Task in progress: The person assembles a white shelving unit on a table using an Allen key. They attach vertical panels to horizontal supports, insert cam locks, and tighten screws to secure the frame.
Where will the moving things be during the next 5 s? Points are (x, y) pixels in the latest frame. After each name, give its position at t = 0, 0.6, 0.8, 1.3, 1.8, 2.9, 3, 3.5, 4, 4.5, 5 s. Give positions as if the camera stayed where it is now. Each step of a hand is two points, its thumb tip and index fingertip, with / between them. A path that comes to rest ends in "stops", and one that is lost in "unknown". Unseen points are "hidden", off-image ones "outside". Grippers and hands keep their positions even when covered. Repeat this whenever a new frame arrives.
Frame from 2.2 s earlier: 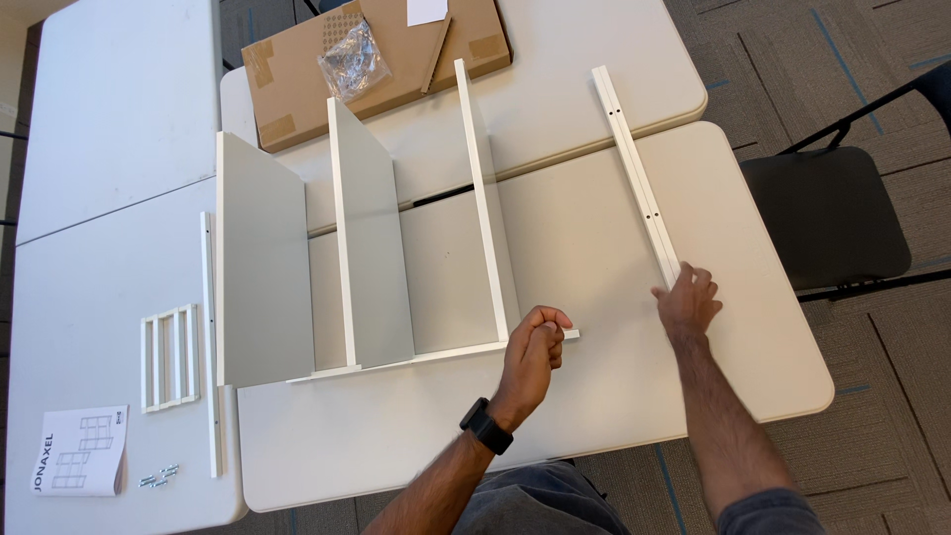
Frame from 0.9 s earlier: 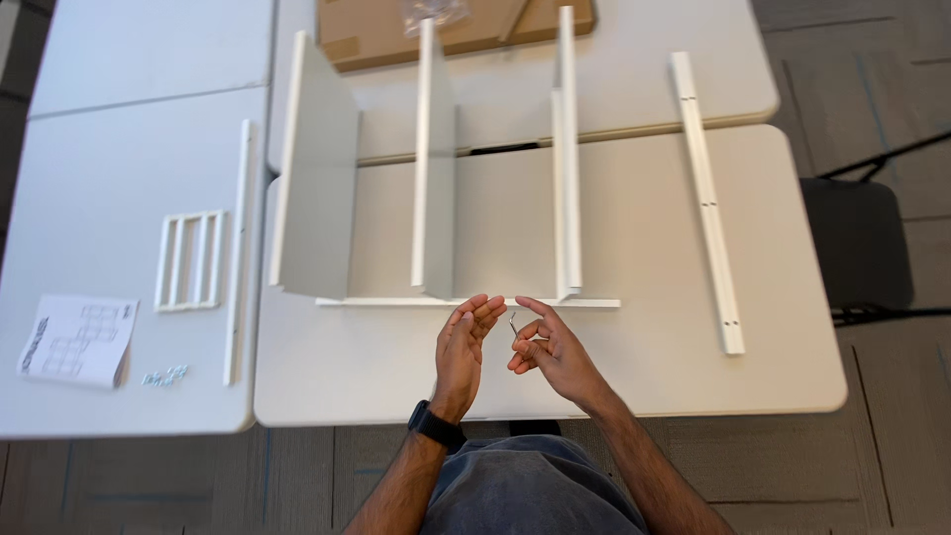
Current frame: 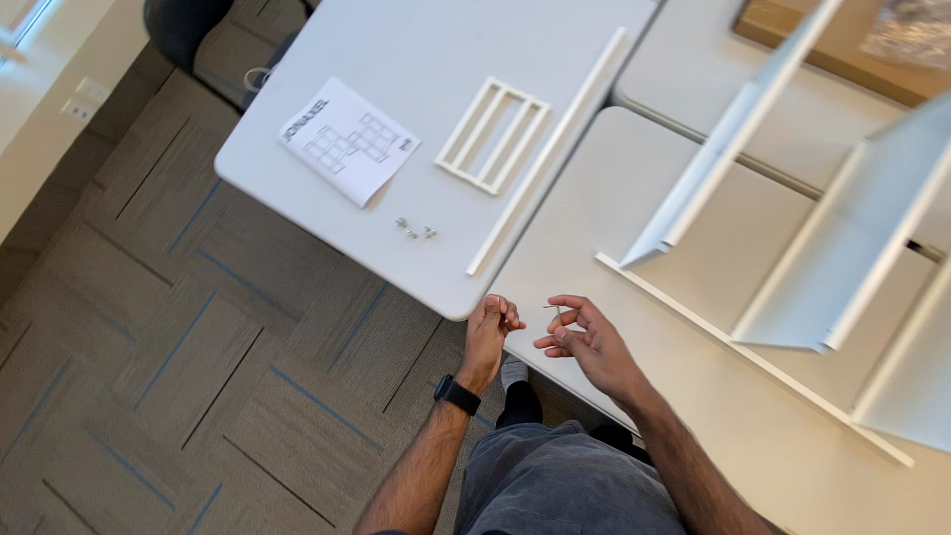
small metal Allen key: (557, 314) (503, 276) (499, 274) (511, 272) (515, 268) (585, 303) (605, 319) (736, 382) hidden hidden hidden
silver screw: hidden (399, 256) (389, 253) (410, 242) (411, 241) (412, 227) stops
left hand: (488, 295)/(504, 311) (395, 257)/(410, 262) (390, 243)/(396, 250) (416, 242)/(410, 243) (415, 239)/(408, 242) (411, 246)/(393, 233) (417, 252)/(407, 243) (644, 328)/(647, 325) (681, 316)/(695, 301) (687, 310)/(688, 306) (682, 322)/(683, 319)
right hand: (556, 329)/(550, 300) (502, 287)/(498, 267) (497, 283)/(495, 265) (509, 278)/(509, 261) (513, 275)/(513, 259) (578, 299)/(578, 285) (606, 308)/(604, 296) (742, 367)/(742, 356) (854, 445)/(841, 420) (870, 468)/(849, 444) (866, 473)/(866, 455)

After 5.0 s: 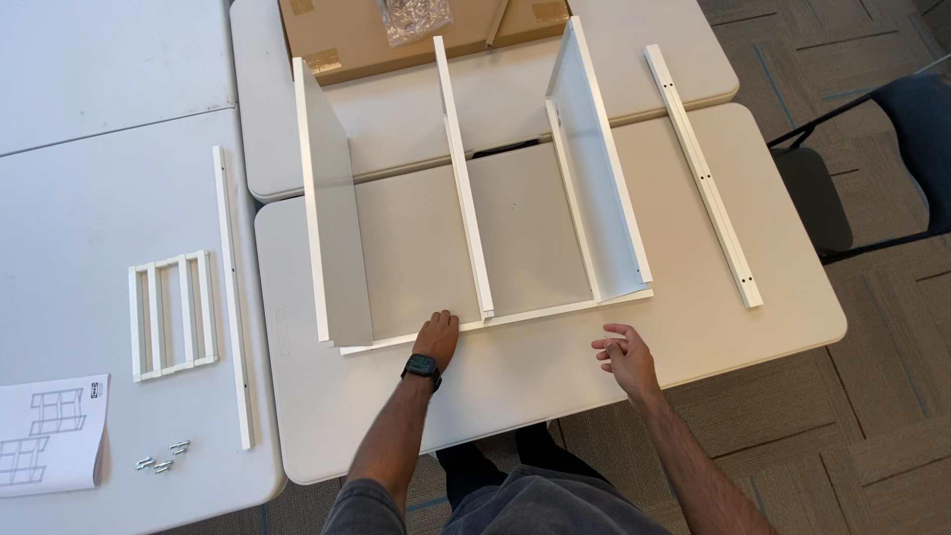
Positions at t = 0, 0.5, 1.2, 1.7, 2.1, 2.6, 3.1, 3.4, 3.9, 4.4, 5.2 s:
small metal Allen key: hidden (608, 351) (619, 361) (626, 392) (620, 416) (625, 401) (619, 371) (618, 370) (614, 374) (609, 377) (622, 407)
silver screw: hidden (613, 338) (632, 354) (631, 378) (634, 402) (634, 384) (626, 357) (622, 354) hidden hidden (634, 397)
left hand: (451, 330)/(451, 327) (453, 354)/(450, 339) (466, 376)/(468, 370) (467, 381)/(471, 372) (463, 381)/(467, 369) (466, 384)/(472, 371) (464, 385)/(477, 370) (481, 380)/(480, 370) (488, 385)/(482, 377) (498, 393)/(481, 387) (511, 404)/(489, 399)
right hand: (610, 345)/(604, 329) (613, 340)/(613, 339) (623, 351)/(625, 348) (633, 383)/(638, 377) (634, 407)/(637, 402) (634, 391)/(638, 386) (627, 361)/(628, 354) (625, 358)/(626, 353) (622, 362)/(624, 358) (615, 371)/(616, 364) (634, 402)/(640, 392)

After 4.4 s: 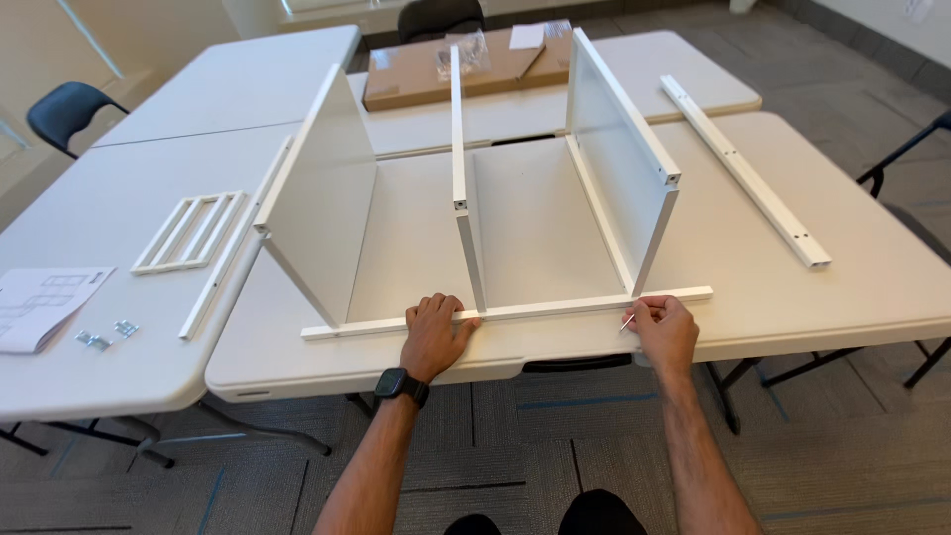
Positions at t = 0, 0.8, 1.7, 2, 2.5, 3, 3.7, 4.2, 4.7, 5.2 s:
small metal Allen key: (629, 321) (648, 357) (646, 346) (644, 344) (642, 331) (642, 336) (647, 335) (651, 339) (664, 335) (682, 339)
left hand: (478, 322)/(460, 317) (493, 340)/(467, 333) (495, 342)/(472, 333) stops
right hand: (635, 308)/(638, 304) (662, 340)/(673, 335) (664, 334)/(672, 330) (663, 333)/(670, 329) (663, 326)/(668, 326) (664, 330)/(649, 331) (665, 329)/(639, 327) (649, 332)/(636, 332) (658, 344)/(644, 347) (678, 342)/(671, 341)

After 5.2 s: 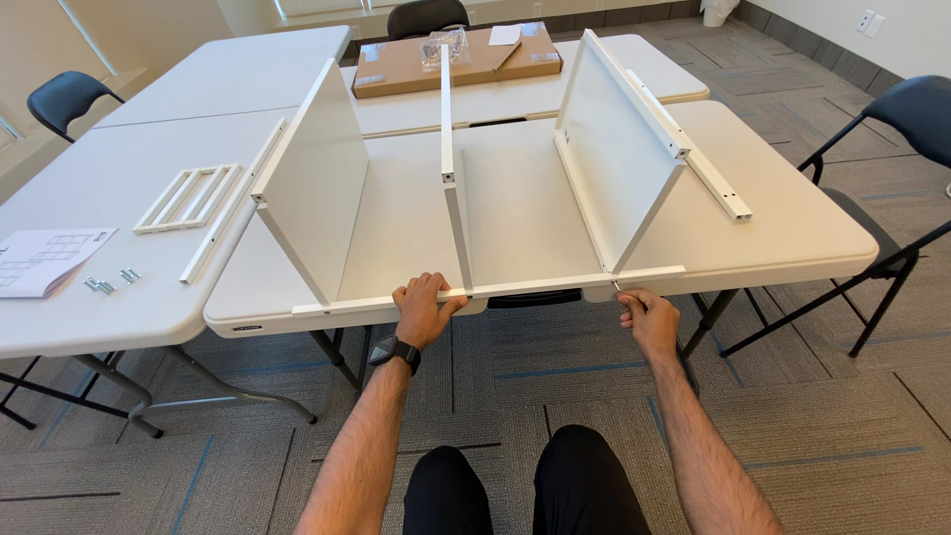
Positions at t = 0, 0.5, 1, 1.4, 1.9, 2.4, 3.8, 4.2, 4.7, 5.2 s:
small metal Allen key: (627, 293) (631, 294) (620, 295) (624, 284) (614, 284) (611, 289) (619, 287) (619, 283) (613, 283) (602, 285)
white shelf panel: (617, 152) (617, 152) (617, 152) (615, 126) (606, 130) (608, 127) (601, 134) stops
left hand: (468, 301)/(447, 295) (468, 302)/(447, 292) (648, 216)/(618, 206) (662, 186)/(645, 198) (639, 187)/(624, 200) stops
right hand: (623, 296)/(618, 295) (623, 294)/(626, 291) (615, 293)/(622, 290) (615, 284)/(637, 282) (599, 284)/(598, 278) (603, 301)/(592, 288) (616, 288)/(610, 278) (614, 287)/(620, 264) (600, 282)/(607, 282) (597, 282)/(596, 281)

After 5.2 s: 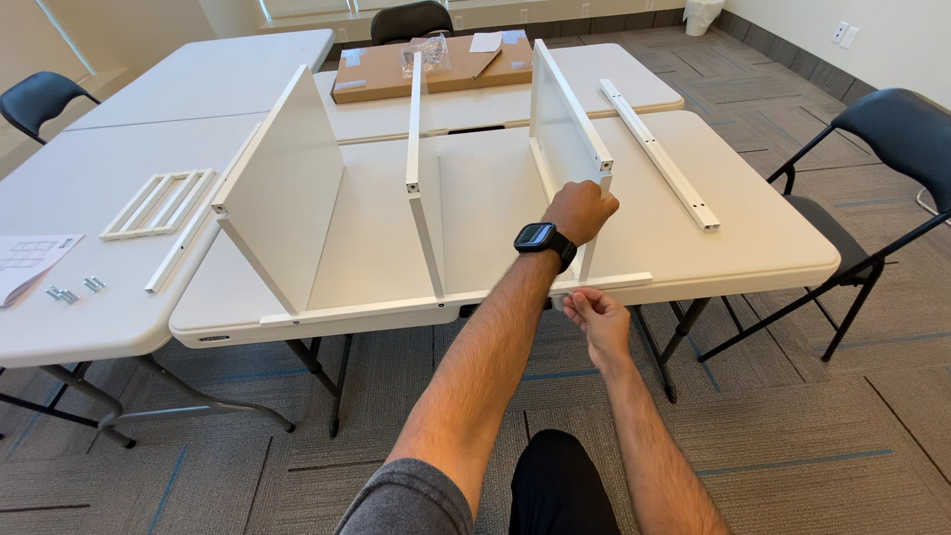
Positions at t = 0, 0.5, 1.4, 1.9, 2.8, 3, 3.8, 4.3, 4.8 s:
small metal Allen key: (580, 294) (588, 302) (585, 299) (582, 309) (583, 305) (578, 315) (581, 319) (576, 329) (577, 327)

